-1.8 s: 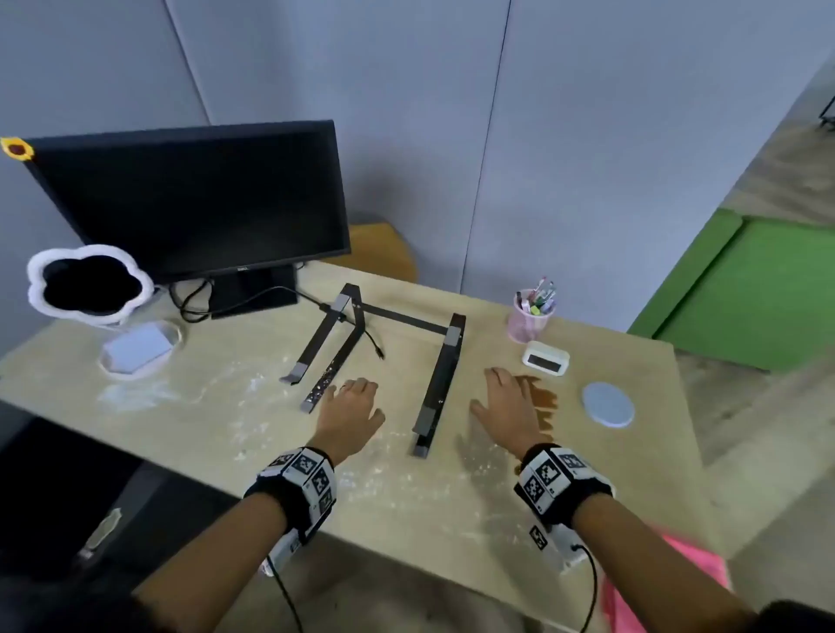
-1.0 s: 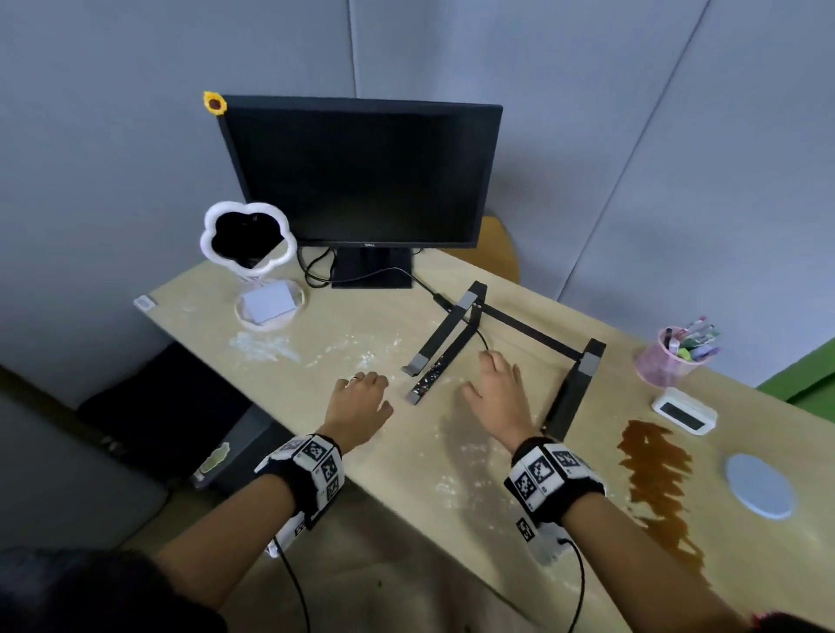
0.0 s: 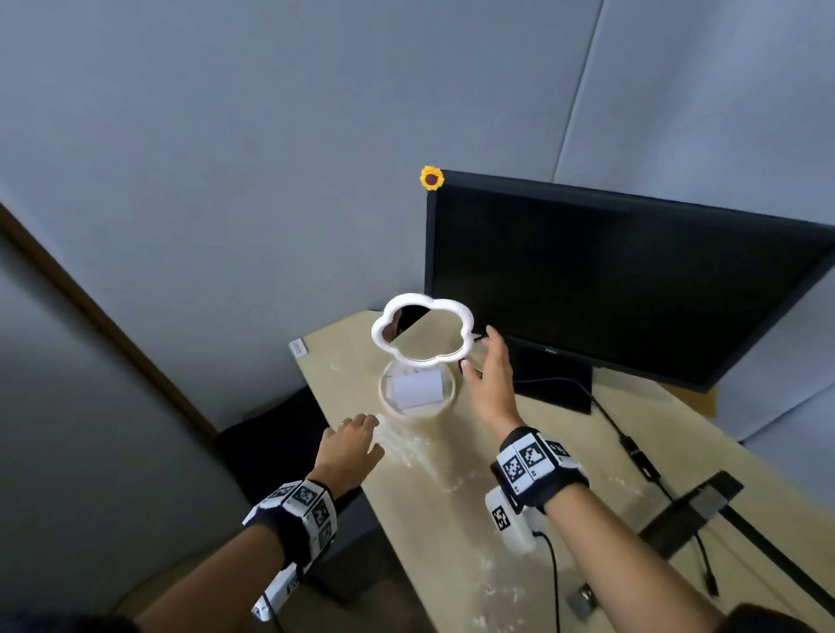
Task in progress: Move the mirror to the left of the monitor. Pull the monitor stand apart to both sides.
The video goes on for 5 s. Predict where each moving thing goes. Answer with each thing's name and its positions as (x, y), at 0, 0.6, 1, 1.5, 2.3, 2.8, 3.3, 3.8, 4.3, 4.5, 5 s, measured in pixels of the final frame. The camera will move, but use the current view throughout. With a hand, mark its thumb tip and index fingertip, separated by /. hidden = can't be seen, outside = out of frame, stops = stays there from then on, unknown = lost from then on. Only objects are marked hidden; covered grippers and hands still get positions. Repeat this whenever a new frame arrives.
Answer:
white cloud-shaped mirror: (421, 345) (418, 342) (399, 331) (373, 296) (362, 274) (364, 278) (364, 278) hidden hidden hidden hidden
black metal stand: (711, 542) (711, 542) (711, 542) (711, 542) (711, 542) (711, 542) (711, 542) (711, 542) (740, 619) (739, 618) (786, 590)
left hand: (378, 439)/(376, 416) (372, 417)/(370, 400) (364, 407)/(361, 389) (356, 397)/(346, 367) (331, 396)/(336, 382) (361, 396)/(366, 382) (508, 461)/(508, 459) (676, 573)/(665, 552) (656, 547)/(659, 537) (654, 544)/(657, 536) (708, 519)/(709, 510)
right hand: (468, 362)/(489, 328) (452, 342)/(450, 341) (435, 332)/(432, 324) (405, 295)/(406, 291) (396, 276)/(392, 276) (408, 290)/(413, 284) (585, 409)/(584, 399) outside outside outside outside

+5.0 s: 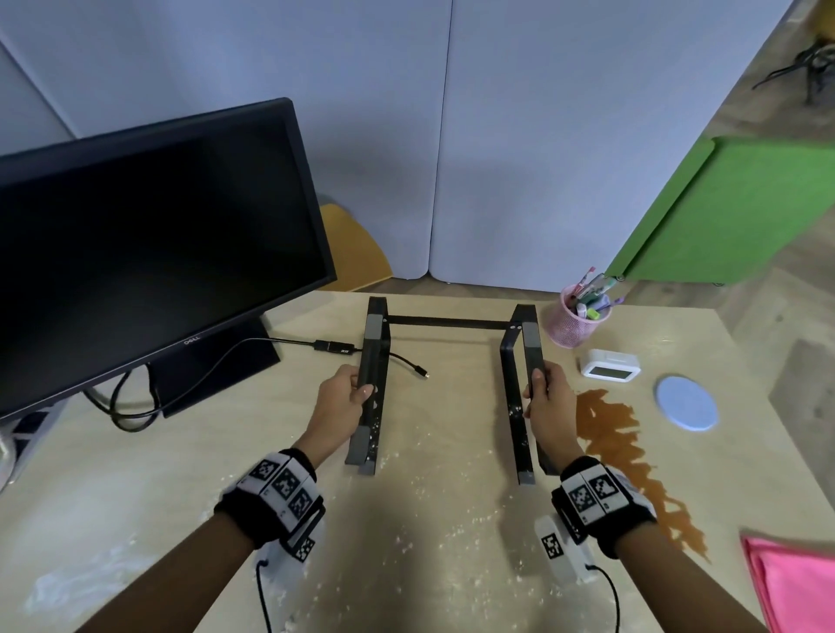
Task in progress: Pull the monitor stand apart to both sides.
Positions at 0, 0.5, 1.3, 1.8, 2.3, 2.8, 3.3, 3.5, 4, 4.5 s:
black metal stand: (450, 368) (458, 309) (457, 310) (458, 314) stops
white digital timer: (609, 367) (609, 367) (609, 367) (609, 367) (602, 363) (611, 329) (621, 329) stops
round light blue lid: (686, 403) (686, 403) (686, 403) (686, 403) (686, 403) (686, 403) (686, 403) (684, 403) (677, 397) (675, 346)
left hand: (367, 383)/(367, 374) (385, 320)/(382, 315) (387, 328)/(384, 322) (389, 333)/(383, 329) (385, 336)/(379, 329) (383, 337)/(380, 329) (382, 337)/(377, 331) (376, 339)/(366, 324) (567, 372)/(557, 328) (556, 380)/(541, 346)
right hand: (539, 370)/(529, 370) (534, 310)/(526, 313) (536, 314)/(530, 312) (605, 354)/(600, 343) (608, 366)/(605, 354) (619, 332)/(616, 321) (654, 350)/(657, 321) (671, 401)/(681, 360) (669, 424)/(683, 374) (661, 371)/(684, 332)

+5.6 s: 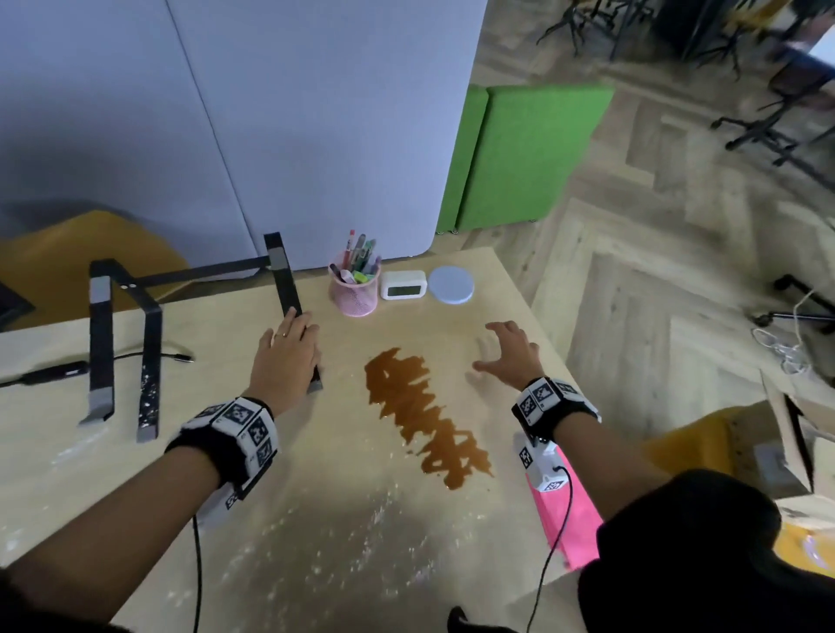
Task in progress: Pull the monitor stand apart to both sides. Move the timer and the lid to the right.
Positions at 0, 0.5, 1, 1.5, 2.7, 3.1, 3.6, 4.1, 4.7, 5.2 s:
pink towel: (569, 509) (569, 509) (593, 504) (593, 509) (535, 571) (552, 581) (513, 530) (463, 559) (390, 569) (384, 562)
left hand: (315, 344)/(315, 326) (413, 531)/(422, 511) (428, 576)/(435, 575) (467, 539)/(474, 524) (499, 493)/(481, 490) (471, 514)/(467, 513) (380, 460)/(377, 482) (366, 428)/(368, 445) (396, 472)/(391, 425) (328, 426)/(329, 377)
right hand: (474, 363)/(489, 327) (542, 518)/(577, 473) (555, 527)/(559, 521) (563, 507)/(554, 519) (509, 472)/(497, 480) (540, 405)/(533, 422) (590, 368)/(594, 393) (530, 417)/(528, 425) (442, 472)/(424, 435) (446, 558)/(435, 541)

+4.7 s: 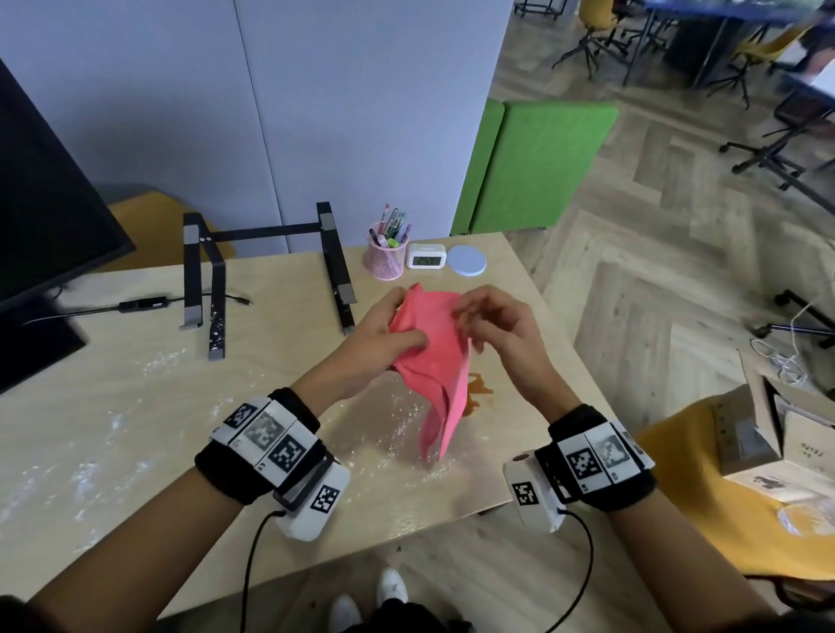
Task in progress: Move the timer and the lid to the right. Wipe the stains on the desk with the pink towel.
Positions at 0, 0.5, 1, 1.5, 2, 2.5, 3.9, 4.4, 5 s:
pink towel: (434, 359) (427, 378) (524, 368) (495, 439) (486, 427) (485, 434) (459, 342) (450, 328) (441, 325)
left hand: (431, 338)/(430, 303) (382, 313)/(387, 272) (465, 411)/(472, 408) (425, 407)/(433, 410) (418, 402)/(428, 404) (408, 390)/(419, 392) (388, 372)/(364, 369) stops
right hand: (465, 333)/(453, 310) (462, 414)/(454, 403) (529, 354)/(518, 349) (493, 424)/(496, 409) (478, 413)/(501, 383) (465, 417)/(488, 396) (445, 325)/(452, 308) (439, 310)/(430, 294) (424, 305)/(414, 291)

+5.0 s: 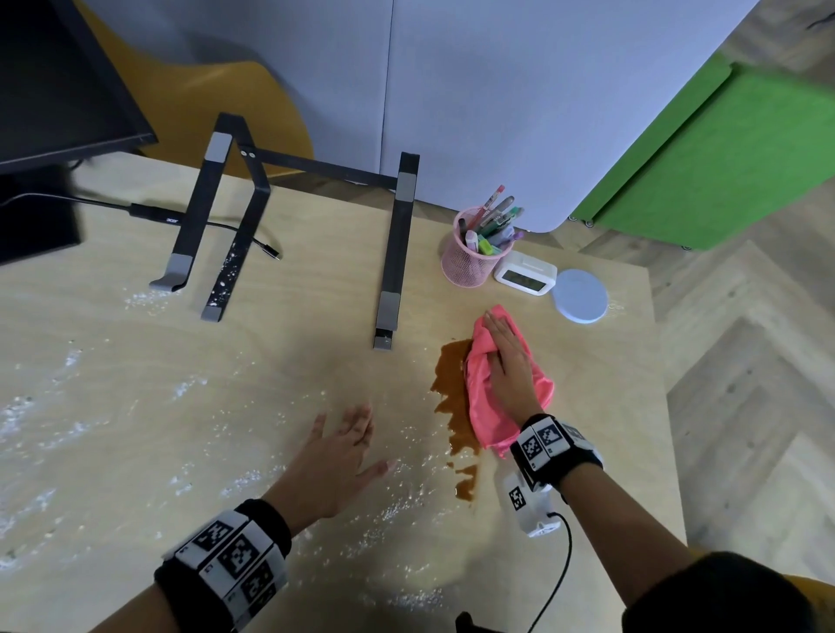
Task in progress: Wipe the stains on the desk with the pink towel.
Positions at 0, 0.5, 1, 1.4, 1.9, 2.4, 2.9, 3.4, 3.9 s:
pink towel: (504, 381) (495, 382) (496, 381) (494, 382) (496, 382) (472, 402) (486, 460) (488, 469) (488, 508)
left hand: (394, 463)/(375, 411) (390, 462)/(375, 412) (385, 462)/(374, 412) (386, 461)/(375, 412) (382, 463)/(375, 412) (383, 470)/(376, 415) (359, 465)/(371, 419) (359, 462)/(369, 417) (377, 464)/(370, 419)
right hand: (492, 345)/(487, 318) (480, 357)/(490, 322) (475, 349)/(466, 327) (458, 354)/(476, 321) (481, 348)/(477, 326) (441, 384)/(422, 381) (461, 443)/(437, 439) (457, 461)/(443, 432) (455, 500)/(438, 470)

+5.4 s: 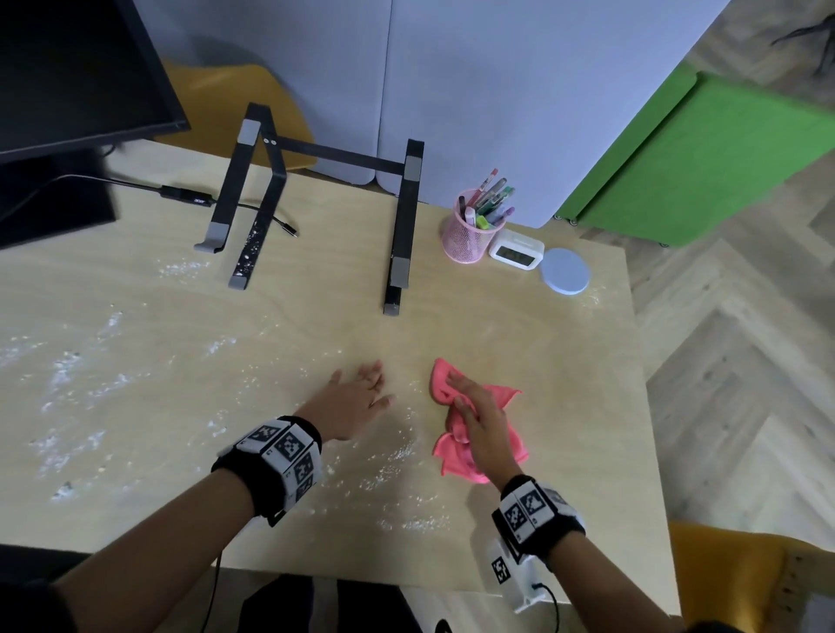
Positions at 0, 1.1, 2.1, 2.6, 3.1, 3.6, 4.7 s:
pink towel: (475, 423) (467, 450) (490, 431) (467, 453) (447, 461) (427, 461) (433, 446)
left hand: (386, 400)/(382, 373) (300, 517)/(306, 501) (463, 411)/(462, 397) (418, 497)/(435, 458) (398, 483)/(423, 458) (338, 431)/(345, 431) (254, 587)/(248, 499)
right hand: (464, 397)/(450, 385) (515, 456)/(500, 458) (552, 446)/(558, 441) (544, 477)/(562, 465) (497, 443)/(498, 443) (409, 479)/(430, 414) (435, 472)/(435, 438)

